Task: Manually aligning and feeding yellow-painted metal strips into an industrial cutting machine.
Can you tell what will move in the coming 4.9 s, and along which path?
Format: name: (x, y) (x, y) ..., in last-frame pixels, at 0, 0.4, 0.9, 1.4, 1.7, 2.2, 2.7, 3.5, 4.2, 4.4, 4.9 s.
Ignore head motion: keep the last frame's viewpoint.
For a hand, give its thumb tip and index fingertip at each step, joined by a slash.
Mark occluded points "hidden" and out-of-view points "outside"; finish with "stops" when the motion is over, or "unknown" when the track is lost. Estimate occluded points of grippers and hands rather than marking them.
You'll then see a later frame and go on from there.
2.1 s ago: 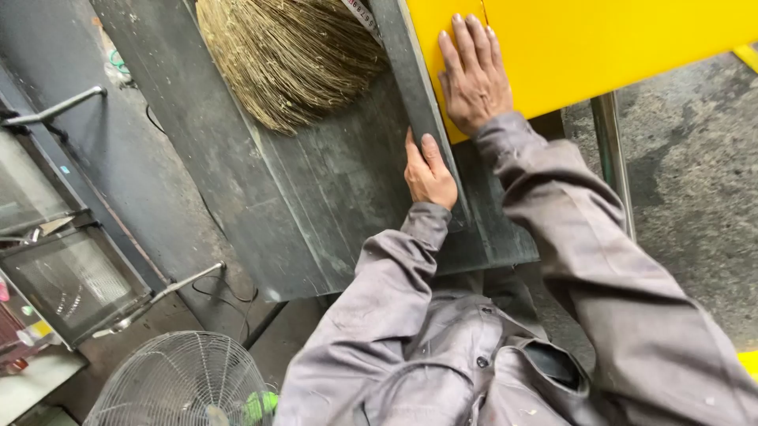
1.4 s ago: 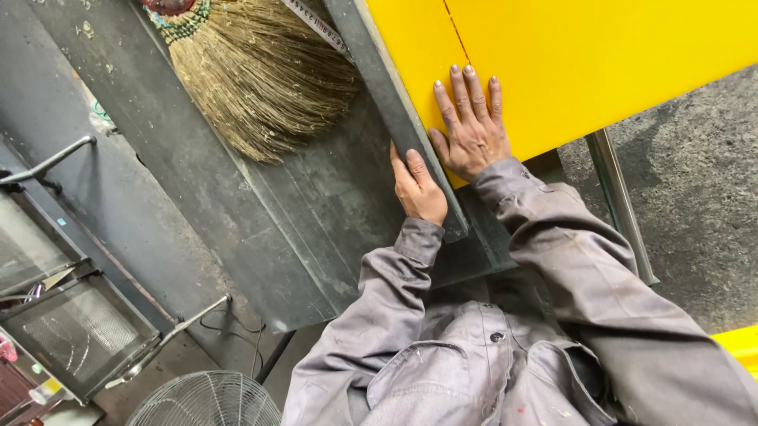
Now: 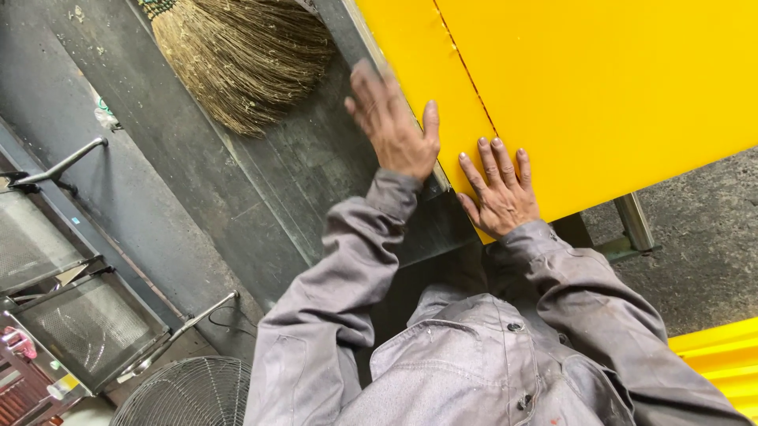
large yellow sheet: (610, 89) (618, 114) (640, 142) (665, 178) outside stops
long yellow strip: (426, 77) (451, 114) (461, 139) (473, 164) (489, 194) (535, 304) outside outside outside outside hidden
left hand: (431, 100)/(378, 67) (465, 86)/(425, 2) (474, 115)/(443, 21) (504, 166)/(479, 74) (527, 212)/(515, 132) (515, 273)/(499, 255) outside outside (498, 326)/(490, 314) (496, 331)/(489, 326) (453, 275)/(460, 277)
right hand: (459, 195)/(464, 155) (474, 221)/(478, 183) (493, 263)/(498, 226) (516, 301)/(520, 268) (580, 366)/(611, 359) outside outside outside outside outside (734, 339)/(726, 329)

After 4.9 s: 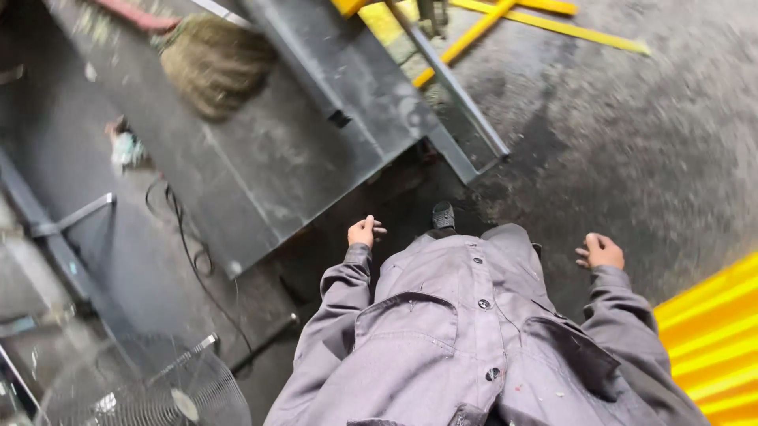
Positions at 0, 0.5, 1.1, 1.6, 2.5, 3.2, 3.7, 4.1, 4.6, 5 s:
left hand: (372, 217)/(379, 221) (312, 100)/(303, 106) (291, 51)/(304, 75) stops
right hand: (592, 232)/(590, 230) (507, 102)/(510, 100) (474, 101)/(475, 97) (478, 108)/(480, 102) (476, 109)/(481, 105) stops

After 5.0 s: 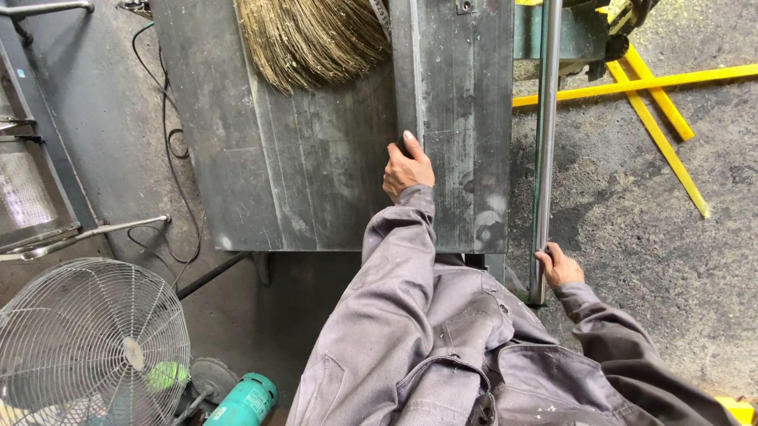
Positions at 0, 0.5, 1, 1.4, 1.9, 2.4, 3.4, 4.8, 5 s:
left hand: (408, 133)/(403, 149) (408, 131)/(402, 148) (408, 131)/(403, 148) (407, 132)/(402, 150) (408, 131)/(403, 147) (408, 131)/(404, 147) (408, 130)/(398, 142) (407, 126)/(399, 135) (407, 127)/(398, 134)
right hand: (538, 250)/(545, 247) (536, 252)/(546, 248) (536, 254)/(552, 255) stops

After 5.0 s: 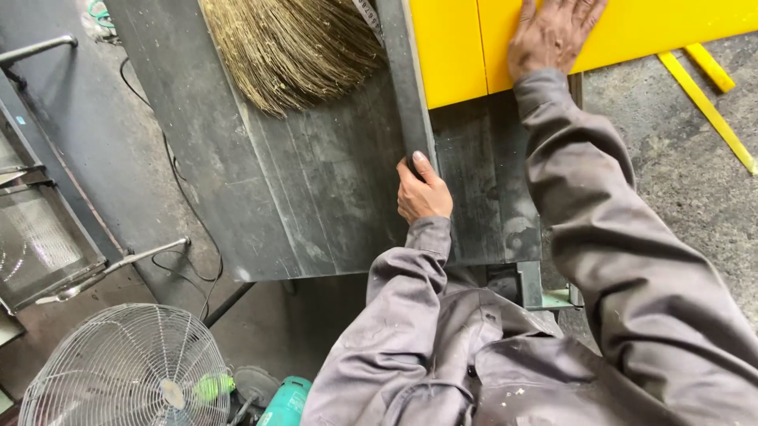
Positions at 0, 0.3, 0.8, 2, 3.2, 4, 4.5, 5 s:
large yellow sheet: (604, 30) (614, 43) (624, 70) (621, 123) (618, 217) outside stops
long yellow strip: (450, 50) (445, 55) (448, 72) (456, 104) (469, 193) (470, 248) (478, 363) outside
left hand: (418, 153)/(409, 157) (417, 156)/(404, 153) (418, 163)/(406, 153) (482, 122)/(474, 34) (491, 214)/(493, 142) (501, 319)/(506, 278) (481, 298)/(482, 291) outside
right hand: outside (519, 25)/outside (520, 74)/(564, 30) (531, 184)/(561, 151) (539, 285)/(564, 259) (498, 362)/(497, 352) outside outside

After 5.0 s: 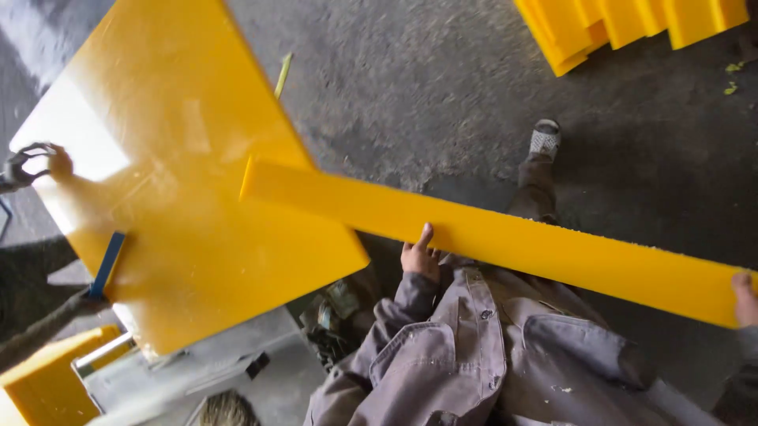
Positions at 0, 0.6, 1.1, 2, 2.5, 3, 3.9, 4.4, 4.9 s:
long yellow strip: (497, 240) (672, 30) (449, 63) (449, 63) (449, 63) (479, 80) (574, 134) outside outside
left hand: (426, 227)/(421, 223) outside (537, 21)/(545, 25) (388, 219)/(385, 215) (417, 162)/(415, 161) (440, 164)/(441, 169) (598, 117)/(581, 129) outside (531, 86)/(531, 74)
right hand: (737, 277)/(727, 281) outside (740, 86)/(736, 88) (589, 163)/(593, 158) (480, 83)/(492, 57) unknown

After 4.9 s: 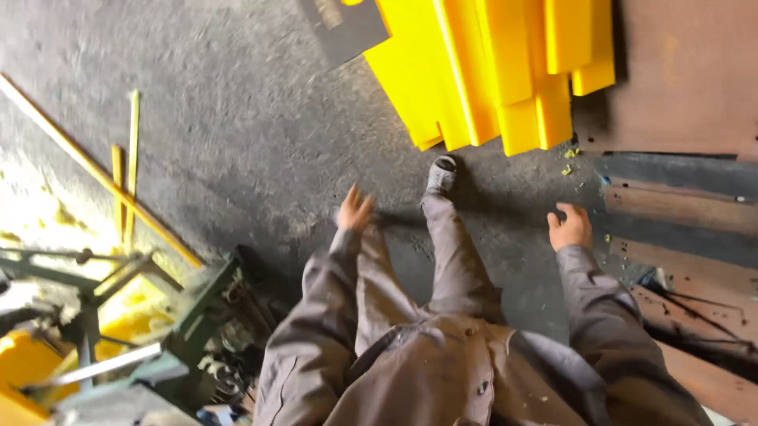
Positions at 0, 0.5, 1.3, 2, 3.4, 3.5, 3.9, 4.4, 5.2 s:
left hand: (374, 202)/(374, 190) (332, 342)/(325, 334) outside outside (155, 397)/(171, 392) stops
right hand: (550, 209)/(560, 200) (435, 204)/(442, 191) (186, 224)/(186, 215) (205, 296)/(204, 288) (173, 339)/(177, 328) stops

